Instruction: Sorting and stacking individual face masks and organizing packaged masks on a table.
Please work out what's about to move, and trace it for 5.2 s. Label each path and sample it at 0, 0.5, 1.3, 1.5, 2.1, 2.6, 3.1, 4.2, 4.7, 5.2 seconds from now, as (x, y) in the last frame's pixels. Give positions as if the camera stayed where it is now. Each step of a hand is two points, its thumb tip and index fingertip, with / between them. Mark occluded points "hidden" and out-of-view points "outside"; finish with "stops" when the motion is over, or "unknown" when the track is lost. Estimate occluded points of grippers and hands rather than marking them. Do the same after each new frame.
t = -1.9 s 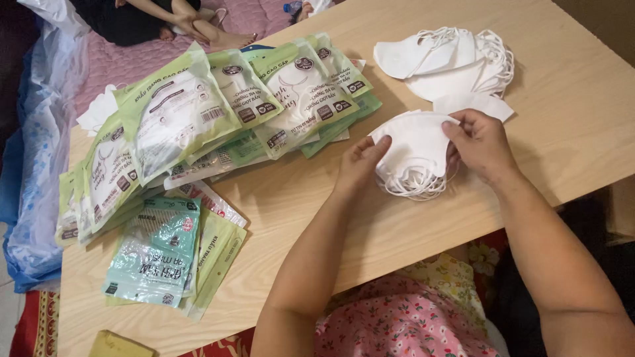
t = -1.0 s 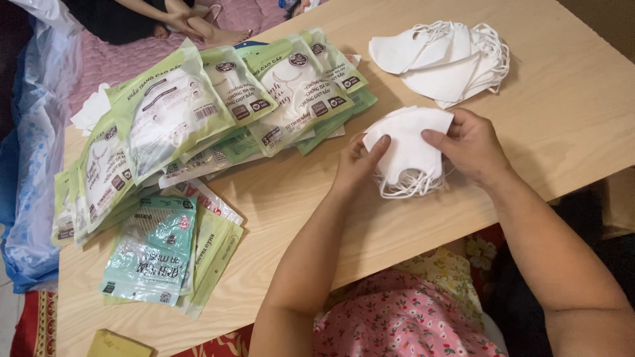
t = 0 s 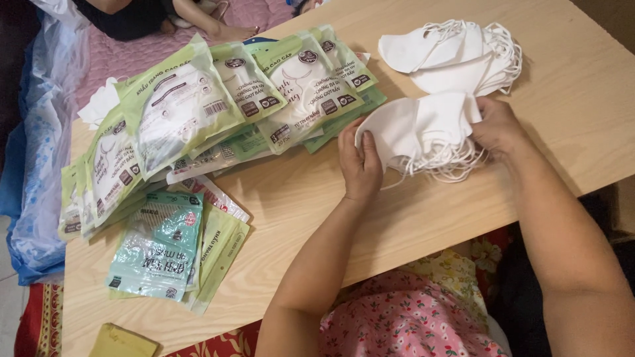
stack of white face masks: (387, 134) (375, 124) (367, 138) (341, 172) (371, 162) (382, 183) (377, 165) (384, 175) (384, 166) (386, 173)
bunch of white face masks: (446, 127) (464, 112) stops
left hand: (367, 133)/(368, 125) (348, 131)/(352, 128) (342, 136)/(348, 145) (315, 170)/(320, 166) (347, 149)/(347, 142) (362, 167)/(371, 160) (349, 162)/(356, 147) (359, 164)/(366, 156) (373, 165)/(360, 145) (365, 169)/(371, 159)
right hand: (451, 126)/(455, 110) (444, 122)/(444, 108) (389, 156)/(395, 147) (415, 130)/(412, 120) (381, 133)/(378, 110) (397, 127)/(388, 118) (479, 103)/(493, 82) (495, 94)/(508, 69) (410, 158)/(413, 146) (463, 110)/(484, 80)

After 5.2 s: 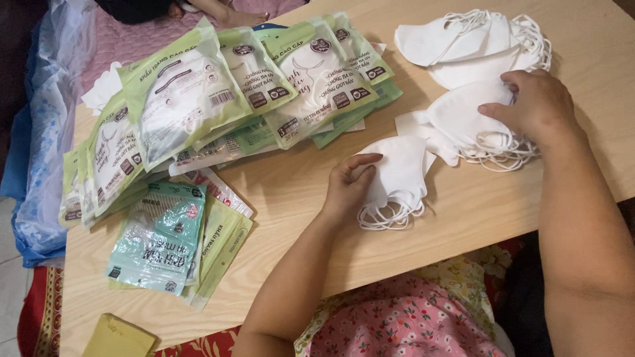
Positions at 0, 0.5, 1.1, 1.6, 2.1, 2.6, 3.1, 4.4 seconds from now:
stack of white face masks: (395, 174) (395, 170) (366, 179) (385, 170) (392, 171) stops
white face mask: (474, 114) (468, 100) hidden hidden hidden hidden hidden hidden
white face mask: hidden hidden hidden hidden hidden (478, 111) (488, 80) hidden
left hand: (373, 168)/(379, 158) (377, 158)/(381, 155) (349, 167)/(345, 150) (366, 167)/(364, 153) (370, 167)/(363, 137) (373, 167)/(379, 159) (374, 166)/(379, 160) (373, 161)/(374, 164)
right hand: (480, 110)/(505, 78) (495, 91)/(516, 73) (412, 163)/(411, 131) (443, 127)/(449, 113) (473, 113)/(479, 96) (495, 108)/(522, 84) (515, 87)/(533, 75) (493, 126)/(499, 117)

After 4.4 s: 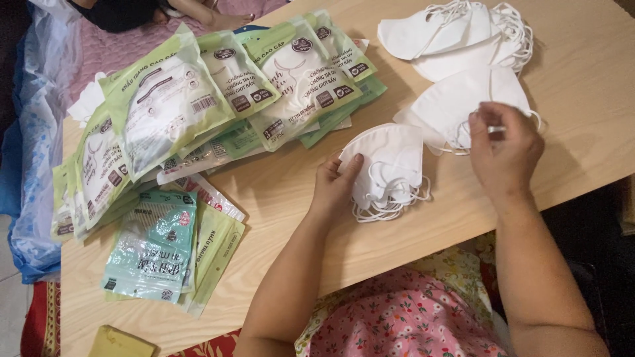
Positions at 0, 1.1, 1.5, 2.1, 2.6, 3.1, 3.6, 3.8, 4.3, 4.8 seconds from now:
white face mask: hidden (473, 104) (483, 93) hidden hidden hidden hidden hidden hidden hidden
white face mask: hidden hidden hidden (465, 107) (487, 83) hidden hidden hidden hidden hidden
white face mask: hidden hidden hidden hidden hidden hidden (468, 103) (491, 80) hidden hidden
white face mask: hidden hidden hidden hidden hidden hidden hidden hidden (462, 115) (474, 100)
left hand: (361, 157)/(363, 160) (362, 157)/(360, 149) (364, 160)/(366, 152) (367, 165)/(347, 136) (365, 160)/(369, 155) (365, 166)/(352, 134) (365, 165)/(372, 157) (367, 162)/(374, 156) (368, 164)/(364, 142) (367, 163)/(374, 156)
right hand: (477, 115)/(483, 105) (476, 104)/(494, 89) (523, 82)/(530, 79) (474, 101)/(479, 98) (520, 73)/(530, 70) (457, 111)/(462, 99) (489, 102)/(502, 82) (508, 82)/(519, 75) (473, 104)/(488, 88) (515, 76)/(522, 73)

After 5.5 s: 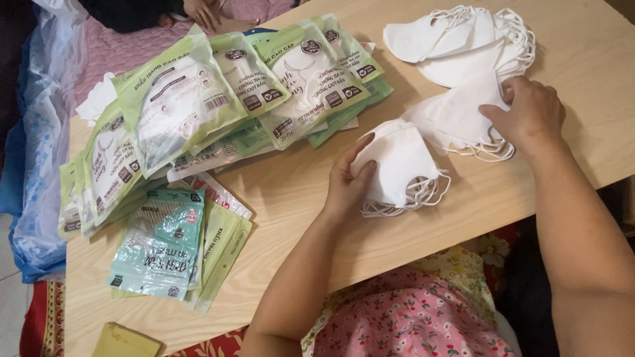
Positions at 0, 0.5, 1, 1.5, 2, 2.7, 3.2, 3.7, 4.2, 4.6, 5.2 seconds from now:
stack of white face masks: (397, 164) (398, 165) (401, 165) (403, 166) (401, 166) (396, 168) (399, 164) (394, 165) (396, 162) (396, 169) (335, 169)
white face mask: (466, 109) (475, 99) (407, 151) hidden hidden hidden hidden hidden hidden hidden hidden
white face mask: hidden hidden hidden (461, 112) (459, 112) (397, 161) hidden hidden hidden hidden hidden
white face mask: hidden hidden hidden hidden hidden (471, 113) (463, 116) (395, 153) hidden hidden hidden
white face mask: hidden hidden hidden hidden hidden hidden hidden (455, 111) (430, 118) (399, 152) hidden
left hand: (373, 164)/(372, 136) (374, 164)/(380, 156) (384, 167)/(380, 156) (377, 160)/(375, 163) (375, 161)/(376, 161) (378, 162)/(374, 164) (374, 161)/(374, 158) (368, 157)/(352, 129) (365, 160)/(365, 145) (356, 157)/(363, 153) (322, 162)/(322, 160)
right hand: (481, 107)/(504, 97) (516, 83)/(520, 80) (432, 142)/(436, 132) (490, 95)/(495, 88) (474, 93)/(485, 90) (416, 134)/(417, 131) (483, 106)/(492, 97) (413, 140)/(416, 137) (445, 119)/(455, 109) (425, 146)/(433, 134) (371, 175)/(411, 118)

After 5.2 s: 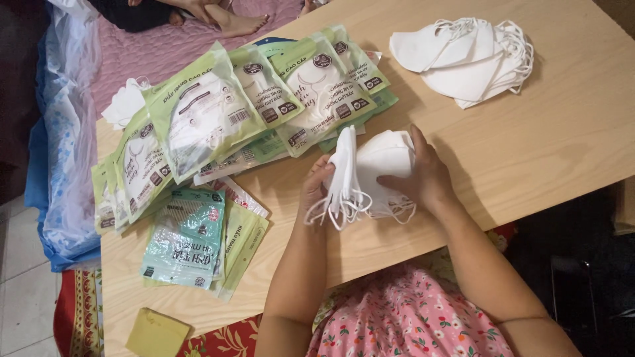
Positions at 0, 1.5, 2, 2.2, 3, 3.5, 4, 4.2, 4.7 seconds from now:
stack of white face masks: (344, 174) (397, 168) (399, 162) (397, 161) (403, 160) (402, 159) (399, 161) (401, 161) (400, 156)
small bunch of white face masks: (387, 169) (464, 84) stops
white face mask: hidden hidden hidden hidden hidden hidden (461, 111) (463, 111) (401, 148)
left hand: (333, 167)/(332, 165) (366, 146)/(378, 149) (374, 155)/(381, 148) (373, 156)/(380, 151) (377, 157)/(385, 150) (378, 150)/(385, 148) (382, 157)/(361, 124) (374, 158)/(381, 149) (379, 153)/(375, 151)
right hand: (376, 179)/(414, 126) (459, 118)/(464, 113) (464, 129)/(491, 107) (476, 123)/(486, 115) (475, 118)/(495, 103) (478, 114)/(493, 112) (474, 112)/(500, 94) (481, 114)/(501, 96) (408, 149)/(420, 142)

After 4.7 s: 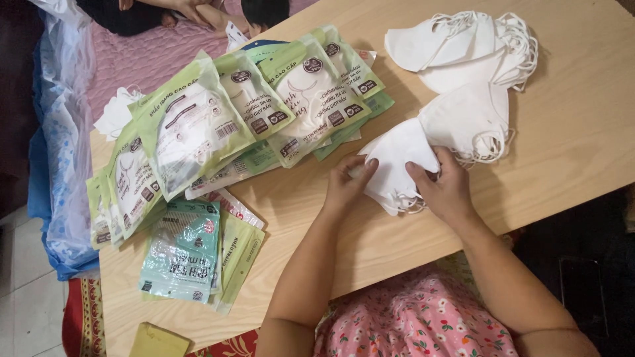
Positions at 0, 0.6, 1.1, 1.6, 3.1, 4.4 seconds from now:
stack of white face masks: (400, 167) (402, 170) (401, 170) (399, 172) (409, 179) (391, 199)
left hand: (377, 164)/(373, 161) (366, 174)/(381, 165) (377, 167)/(381, 164) (376, 171)/(367, 139) (369, 185)/(384, 166) (401, 229)/(377, 154)
right hand: (407, 162)/(420, 153) (479, 120)/(491, 115) (487, 126)/(495, 113) (489, 116)/(523, 93) (440, 166)/(428, 162) (414, 203)/(402, 188)

